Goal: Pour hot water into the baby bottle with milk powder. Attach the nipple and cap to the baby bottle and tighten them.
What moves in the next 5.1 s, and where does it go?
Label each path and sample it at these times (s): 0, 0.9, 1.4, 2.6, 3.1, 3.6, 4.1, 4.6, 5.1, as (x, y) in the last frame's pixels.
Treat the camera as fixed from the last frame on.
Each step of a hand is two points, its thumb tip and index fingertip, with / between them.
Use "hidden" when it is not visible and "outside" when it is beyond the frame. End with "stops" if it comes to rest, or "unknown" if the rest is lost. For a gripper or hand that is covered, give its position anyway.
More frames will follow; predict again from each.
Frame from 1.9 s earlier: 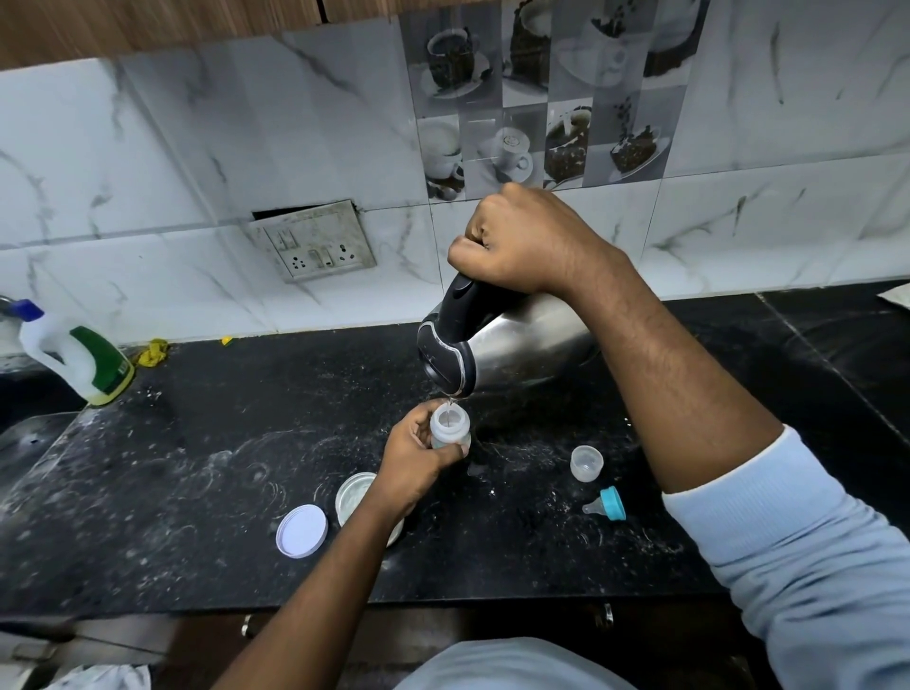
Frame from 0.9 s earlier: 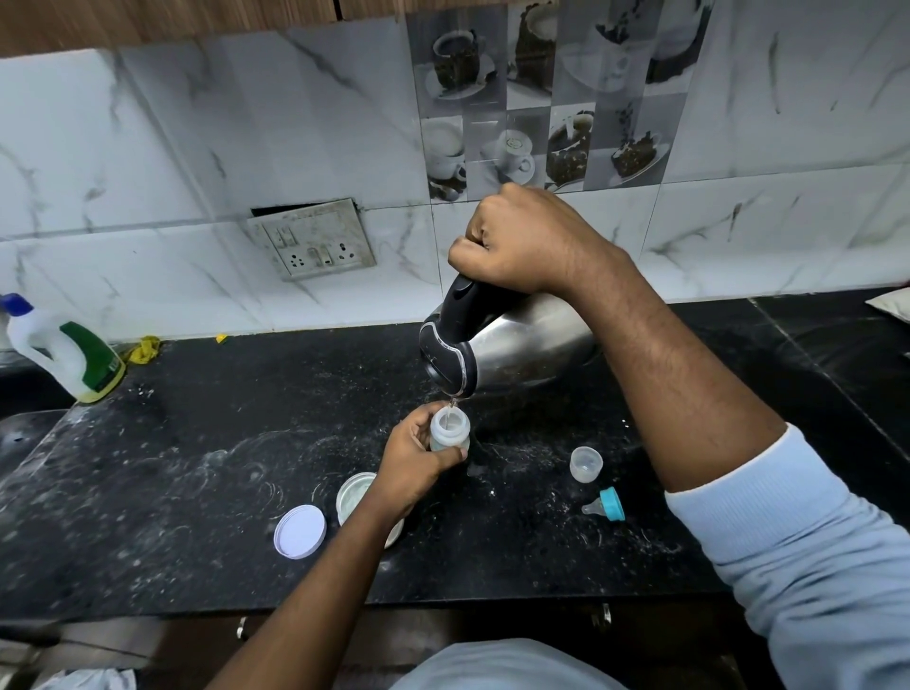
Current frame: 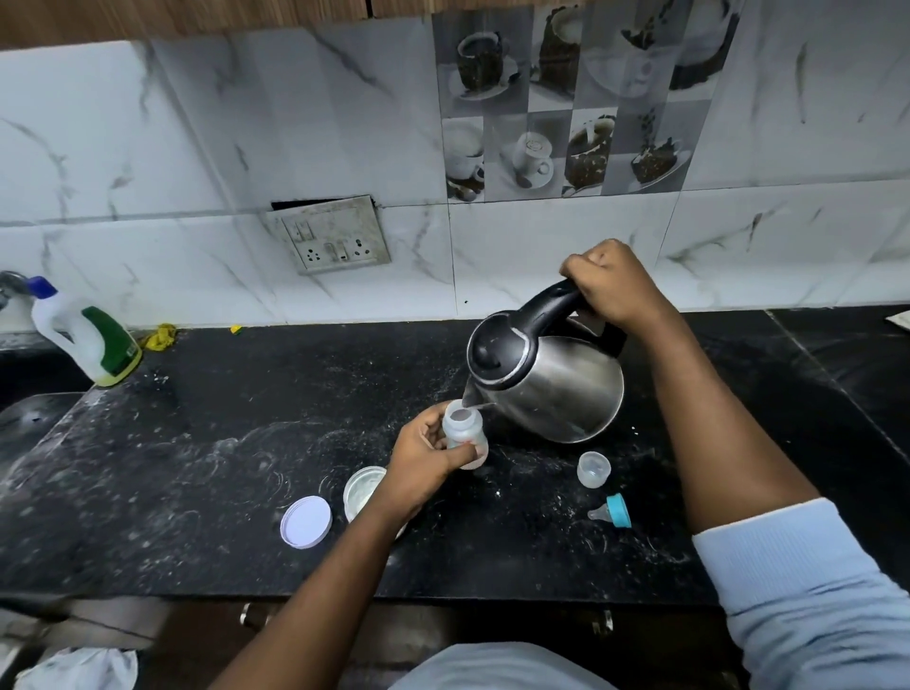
steel electric kettle: (549, 373) (494, 367) (485, 361) (501, 369) stops
translucent baby bottle: (465, 434) (477, 456) (471, 455) (521, 495) (537, 500) (543, 497) (545, 498) (546, 491) (538, 481)
bottle nipple with blue ring: (613, 511) (613, 511) (613, 511) (613, 511) (623, 508) (583, 448) (556, 461) (563, 458) (547, 447)
left hand: (479, 455)/(468, 410) (490, 479)/(478, 437) (484, 481)/(471, 436) (535, 520)/(526, 473) (552, 527)/(542, 478) (564, 515)/(549, 470) (566, 506)/(552, 469) (568, 497)/(550, 455) (561, 483)/(540, 441)
right hand: (566, 269)/(593, 293) (559, 331)/(550, 335) (546, 328)/(542, 335) (614, 487)/(615, 464) (613, 524)/(616, 497) (576, 463)/(574, 429) (553, 471)/(551, 435) (550, 476)/(565, 443) (559, 462)/(557, 417)

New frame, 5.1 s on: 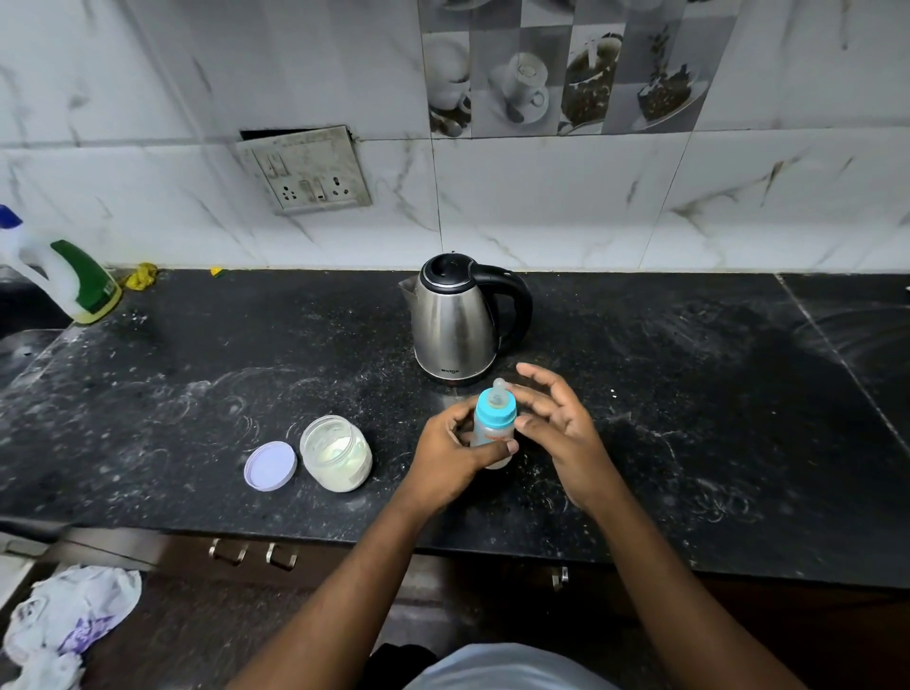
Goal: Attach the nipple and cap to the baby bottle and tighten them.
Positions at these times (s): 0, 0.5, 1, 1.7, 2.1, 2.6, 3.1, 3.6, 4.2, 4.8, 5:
translucent baby bottle: (493, 438) (496, 447) (501, 449) (488, 443) (497, 430) (506, 416) (515, 422) (510, 422) (515, 426) (503, 419) (505, 421)
bottle nipple with blue ring: (496, 404) (499, 414) (507, 424) (498, 417) (499, 381) (484, 368) (493, 369) (491, 372) (496, 373) (473, 365) (482, 365)
left hand: (516, 442)/(500, 398) (515, 454)/(506, 411) (516, 467)/(514, 421) (511, 454)/(503, 410) (509, 409)/(503, 391) (497, 381)/(508, 358) (507, 380)/(516, 355) (547, 395)/(529, 384) (551, 384)/(536, 378) (526, 361)/(507, 369) (537, 373)/(518, 372)
right hand: (516, 420)/(518, 374) (500, 434)/(507, 374) (490, 450)/(497, 402) (479, 435)/(490, 391) (482, 443)/(486, 413) (484, 433)/(503, 393) (511, 424)/(496, 406) (473, 439)/(479, 407) (534, 386)/(495, 394) (535, 387)/(483, 393) (523, 396)/(489, 399)

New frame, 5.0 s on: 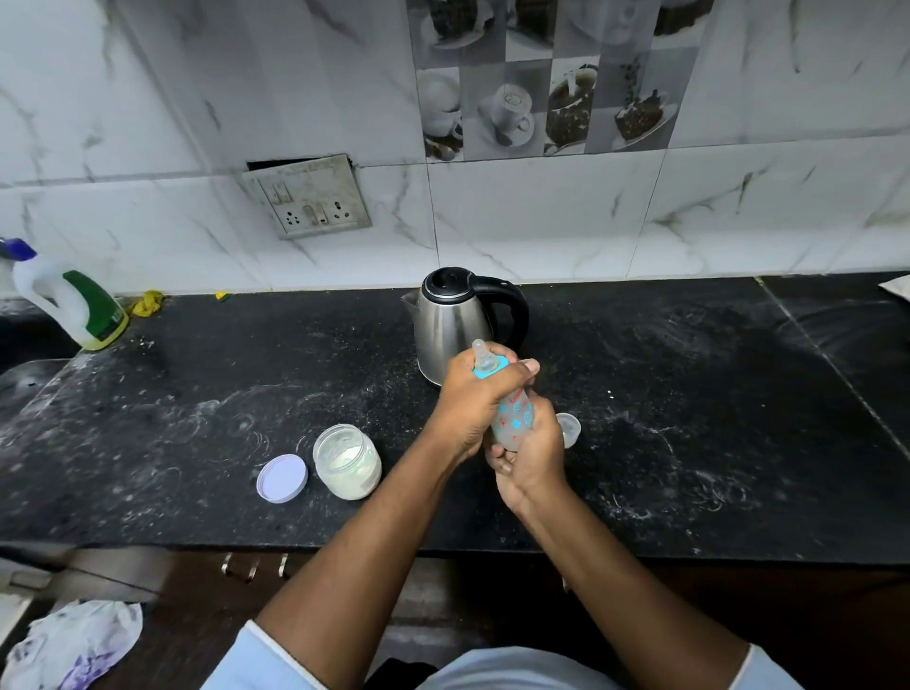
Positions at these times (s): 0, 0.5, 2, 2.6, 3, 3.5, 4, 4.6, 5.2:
translucent baby bottle: (510, 417) (503, 425) (495, 425) (501, 427) (506, 433) (506, 436) (518, 440) (497, 410) (517, 431)
bottle nipple with blue ring: (488, 363) (487, 371) (475, 379) (501, 380) (511, 391) (510, 393) (523, 397) (498, 362) (516, 389)
clear plastic bottle cap: (567, 428) (567, 428) (561, 427) (552, 336) (526, 353) (519, 372) (535, 378) (504, 341) (520, 354)
left hand: (539, 368)/(521, 368) (531, 384)/(513, 379) (522, 393)/(498, 376) (528, 414)/(516, 386) (532, 426)/(526, 398) (536, 423)/(524, 381) (546, 428)/(528, 366) (524, 390)/(491, 330) (552, 411)/(516, 345)
right hand: (526, 394)/(494, 398) (510, 413)/(483, 421) (547, 441)/(561, 403) (542, 368)/(548, 315) (536, 378)/(509, 336) (535, 391)/(498, 354) (542, 401)/(508, 363) (509, 350)/(537, 374) (504, 342)/(532, 347)

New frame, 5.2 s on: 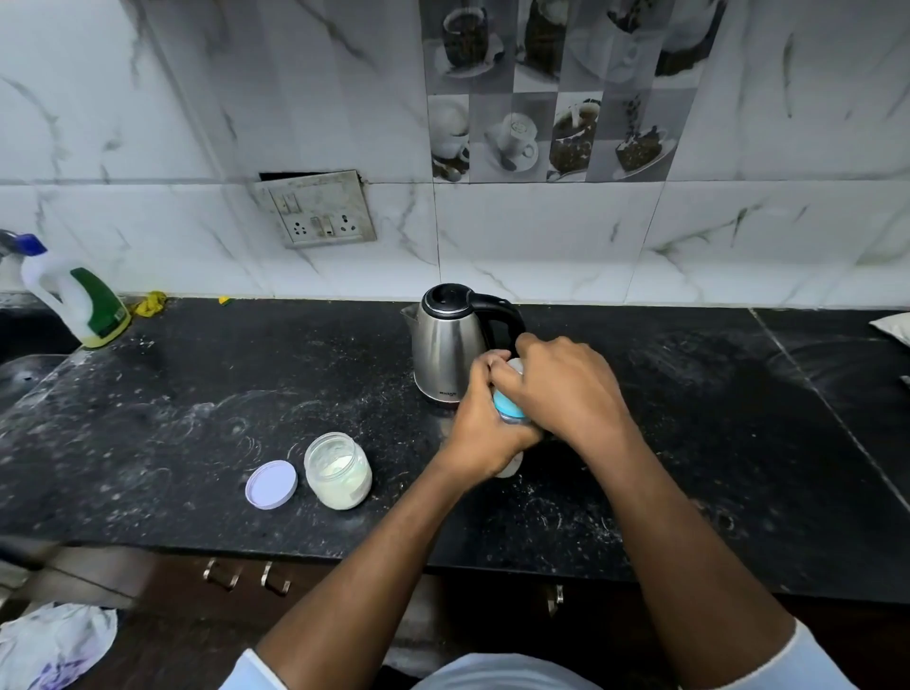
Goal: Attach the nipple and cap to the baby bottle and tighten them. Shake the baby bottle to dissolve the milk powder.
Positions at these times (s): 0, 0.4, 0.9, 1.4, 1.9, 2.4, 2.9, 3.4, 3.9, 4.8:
translucent baby bottle: (508, 447) (489, 436) (484, 432) (497, 453) (514, 420) (496, 436) (493, 451) (503, 429) (503, 428) (492, 467)
bottle nipple with blue ring: (508, 405) (491, 397) (485, 388) (503, 408) (545, 385) (525, 395) (514, 403) (538, 389) (539, 392) (510, 419)
clear plastic bottle cap: (512, 370) (500, 366) (483, 367) (505, 386) (557, 372) (537, 379) (522, 385) (549, 377) (550, 379) (515, 401)
left hand: (542, 428)/(510, 362) (523, 423)/(502, 347) (513, 413)/(485, 356) (489, 400)/(473, 378) (454, 501)/(432, 457) (453, 509)/(430, 466) stops
right hand: (498, 358)/(525, 365) (483, 357)/(501, 350) (484, 448)/(498, 347) (495, 460)/(509, 365) (513, 434)/(555, 360) (502, 437)/(548, 367) (499, 448)/(534, 367) (501, 435)/(549, 368) (503, 440)/(554, 367) (491, 463)/(530, 376)

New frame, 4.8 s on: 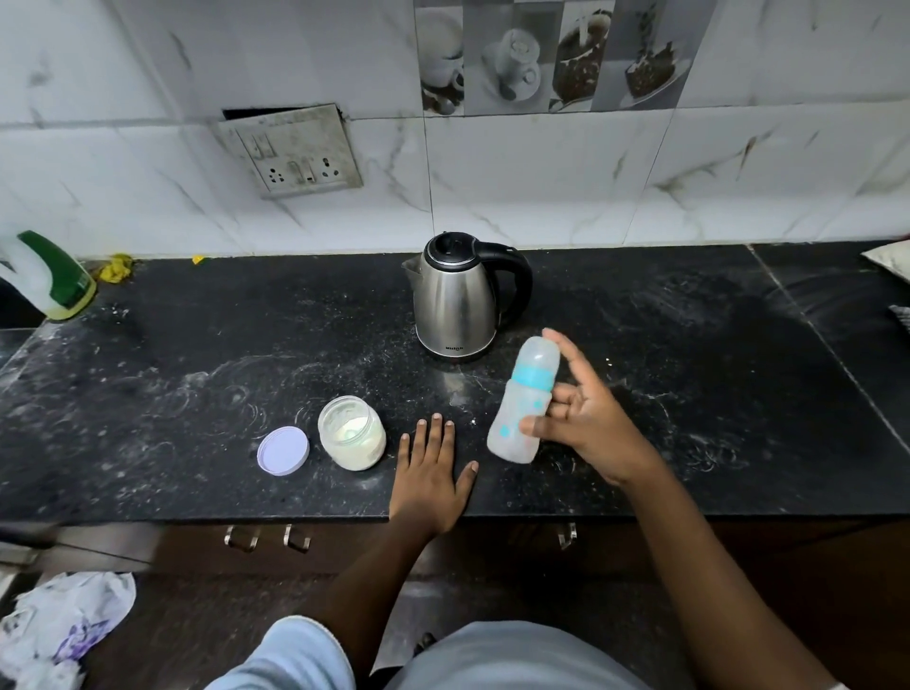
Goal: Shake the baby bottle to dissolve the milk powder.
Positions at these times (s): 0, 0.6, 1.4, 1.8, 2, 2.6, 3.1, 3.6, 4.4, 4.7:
translucent baby bottle: (519, 423) (525, 396) (533, 389) (522, 403) (521, 401) (535, 387) (531, 391) (536, 390) (530, 394) (526, 419)
bottle nipple with blue ring: (535, 374) (555, 352) (568, 350) (550, 360) (552, 361) (575, 357) (569, 356) (574, 357) (563, 354) (543, 369)
clear plastic bottle cap: (539, 356) (566, 335) (578, 336) (559, 345) (562, 345) (588, 344) (581, 343) (585, 343) (575, 340) (550, 351)
right hand: (519, 419)/(552, 329) (530, 400)/(577, 316) (535, 396)/(585, 324) (526, 404)/(569, 328) (525, 404)/(571, 331) (536, 391)/(591, 333) (531, 397)/(581, 333) (539, 396)/(587, 334) (532, 400)/(574, 328) (531, 414)/(558, 331)

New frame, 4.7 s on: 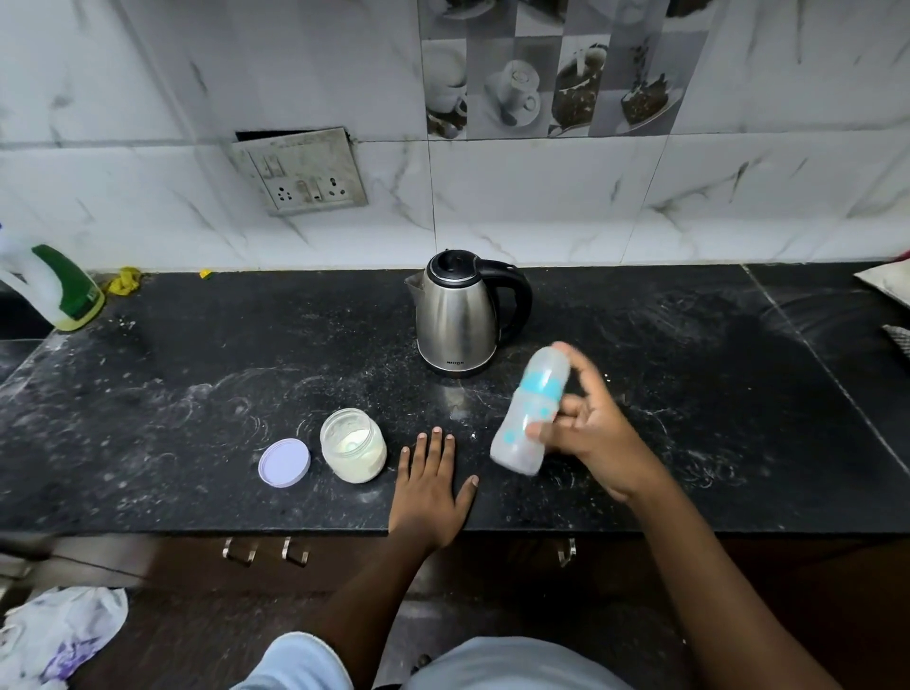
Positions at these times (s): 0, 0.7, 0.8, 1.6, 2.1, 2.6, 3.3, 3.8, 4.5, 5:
translucent baby bottle: (525, 432) (529, 421) (528, 423) (539, 399) (540, 394) (542, 394) (546, 397) (553, 390) (532, 419) (520, 438)
bottle nipple with blue ring: (542, 383) (553, 376) (550, 377) (571, 362) (574, 358) (577, 356) (580, 360) (590, 358) (553, 369) (534, 388)
clear plastic bottle cap: (549, 366) (561, 358) (558, 358) (583, 346) (587, 344) (588, 341) (593, 346) (603, 343) (560, 350) (540, 367)
right hand: (530, 427)/(557, 346) (533, 423)/(566, 342) (533, 424)/(564, 342) (542, 409)/(582, 335) (543, 404)/(586, 333) (546, 404)/(585, 331) (548, 408)/(592, 334) (557, 399)/(602, 332) (534, 418)/(565, 333) (523, 437)/(544, 347)

